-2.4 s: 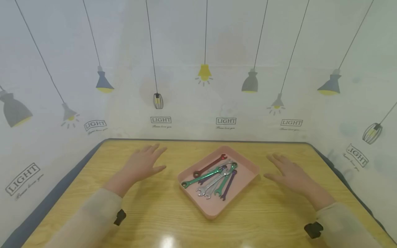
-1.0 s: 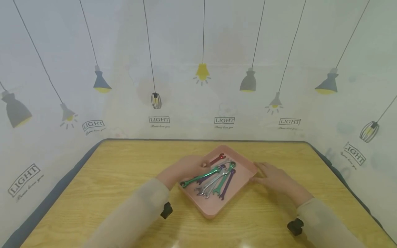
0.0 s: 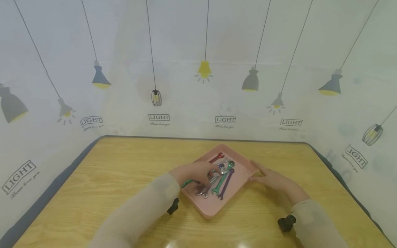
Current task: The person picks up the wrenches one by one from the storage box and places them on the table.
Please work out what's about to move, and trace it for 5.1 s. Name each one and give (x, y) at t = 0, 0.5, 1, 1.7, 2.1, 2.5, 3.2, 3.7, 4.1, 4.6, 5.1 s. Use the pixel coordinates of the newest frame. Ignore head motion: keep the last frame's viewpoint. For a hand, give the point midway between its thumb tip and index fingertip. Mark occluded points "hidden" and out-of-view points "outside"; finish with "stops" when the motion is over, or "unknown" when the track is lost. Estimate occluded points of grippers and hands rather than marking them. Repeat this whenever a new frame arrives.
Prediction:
large silver open-end wrench: (214, 179) (214, 180) (215, 180) (216, 183) (213, 185) (212, 180) (201, 164) (179, 157) (168, 155) (167, 158) (167, 160)
left hand: (216, 178) (216, 176) (217, 176) (213, 182) (211, 183) (212, 178) (199, 164) (181, 157) (171, 154) (170, 157) (170, 157)

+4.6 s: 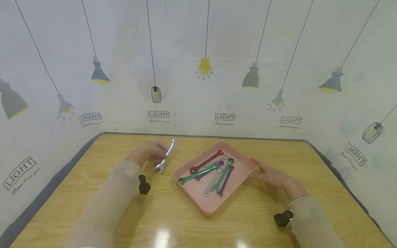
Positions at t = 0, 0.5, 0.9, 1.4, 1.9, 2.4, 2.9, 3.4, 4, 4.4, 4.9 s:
left hand: (170, 154) (170, 155) (170, 153) (176, 147) (191, 148) (203, 155) (209, 164) (208, 168) (205, 172) (204, 174) (203, 175)

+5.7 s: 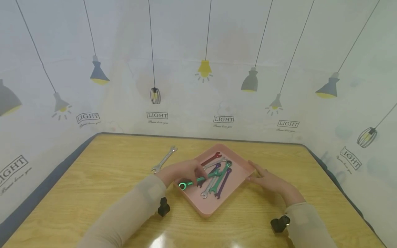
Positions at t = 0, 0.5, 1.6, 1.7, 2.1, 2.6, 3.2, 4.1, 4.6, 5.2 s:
long green ratchet wrench: (201, 179) (201, 176) (172, 154) (169, 153) (159, 152) (154, 156) stops
left hand: (203, 180) (204, 175) (177, 151) (175, 151) (164, 150) (159, 153) (160, 153) (163, 147) (179, 146) (201, 150)

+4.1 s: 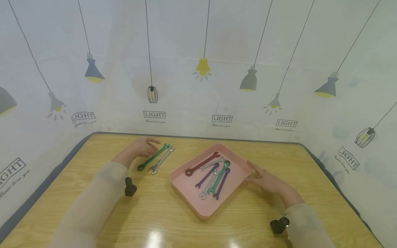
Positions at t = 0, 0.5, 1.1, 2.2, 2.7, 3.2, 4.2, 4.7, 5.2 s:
left hand: (161, 147) (177, 146) (200, 150) (214, 162) (214, 165) (217, 166) stops

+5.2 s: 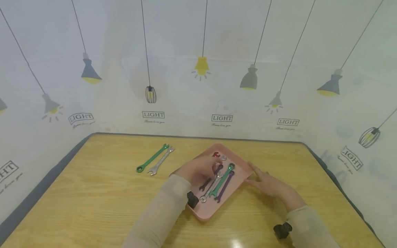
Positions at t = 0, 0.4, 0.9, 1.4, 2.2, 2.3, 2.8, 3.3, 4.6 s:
purple combination wrench: (211, 177) (211, 176) (212, 175) (214, 165) (196, 161) (192, 160) (167, 154) (149, 151) (147, 154)
left hand: (219, 168) (218, 168) (216, 170) (217, 160) (199, 156) (196, 155) (173, 146) (155, 144) (152, 150)

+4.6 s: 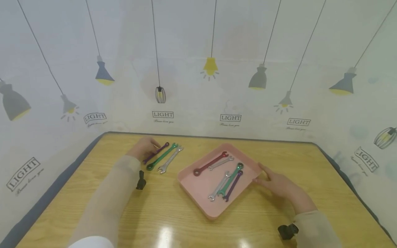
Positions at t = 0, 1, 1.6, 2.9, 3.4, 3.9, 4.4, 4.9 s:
left hand: (161, 149) (180, 145) (205, 150) (223, 175) (224, 179) (222, 176) (219, 178) (218, 179)

